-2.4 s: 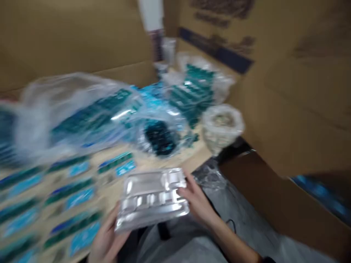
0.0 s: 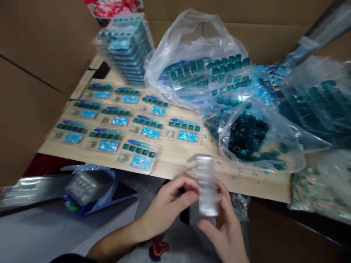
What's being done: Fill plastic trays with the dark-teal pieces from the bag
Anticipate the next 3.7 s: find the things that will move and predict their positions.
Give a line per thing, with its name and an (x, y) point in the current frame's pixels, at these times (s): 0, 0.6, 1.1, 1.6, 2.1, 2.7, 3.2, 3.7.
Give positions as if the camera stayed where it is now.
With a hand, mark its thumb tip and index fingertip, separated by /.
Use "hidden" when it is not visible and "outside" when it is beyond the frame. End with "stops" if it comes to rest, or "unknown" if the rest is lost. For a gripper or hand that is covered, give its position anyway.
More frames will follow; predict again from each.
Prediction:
stack of clear plastic trays: (205, 187) (205, 188) (206, 185) (206, 182) (207, 179) (218, 184) (220, 187) (216, 187)
clear plastic tray lid: hidden (189, 185) (184, 128) stops
clear plastic tray lid: hidden hidden hidden hidden hidden (174, 161) (151, 104) (154, 105)
left hand: (198, 196)/(202, 197) (189, 186)/(190, 196) (166, 122)/(167, 123) (182, 141)/(183, 134) (201, 184)/(202, 187) (163, 161)/(164, 151) (134, 96)/(137, 100) (140, 101)/(138, 99)
right hand: (199, 220)/(201, 194) (203, 207)/(207, 185) unknown

